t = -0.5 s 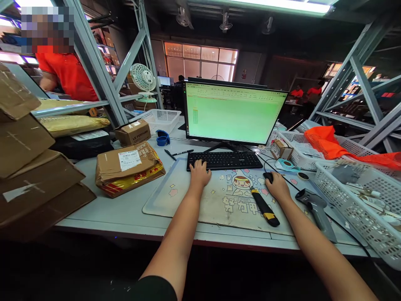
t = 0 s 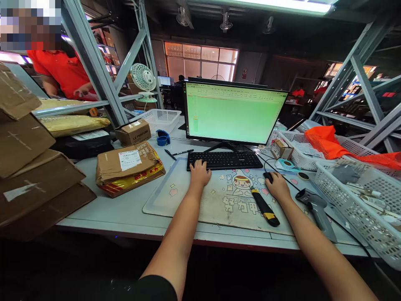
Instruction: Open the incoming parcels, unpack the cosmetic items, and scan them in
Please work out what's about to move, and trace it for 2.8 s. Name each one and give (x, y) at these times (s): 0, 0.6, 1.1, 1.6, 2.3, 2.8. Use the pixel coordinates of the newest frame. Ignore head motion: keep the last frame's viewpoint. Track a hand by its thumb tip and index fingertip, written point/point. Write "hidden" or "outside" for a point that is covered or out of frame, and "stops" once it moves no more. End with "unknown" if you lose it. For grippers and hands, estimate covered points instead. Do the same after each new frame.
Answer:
left hand: (209, 169)/(207, 163) (209, 169)/(206, 163) (209, 169)/(207, 163) (239, 170)/(238, 161) (227, 168)/(223, 159) (210, 168)/(204, 161)

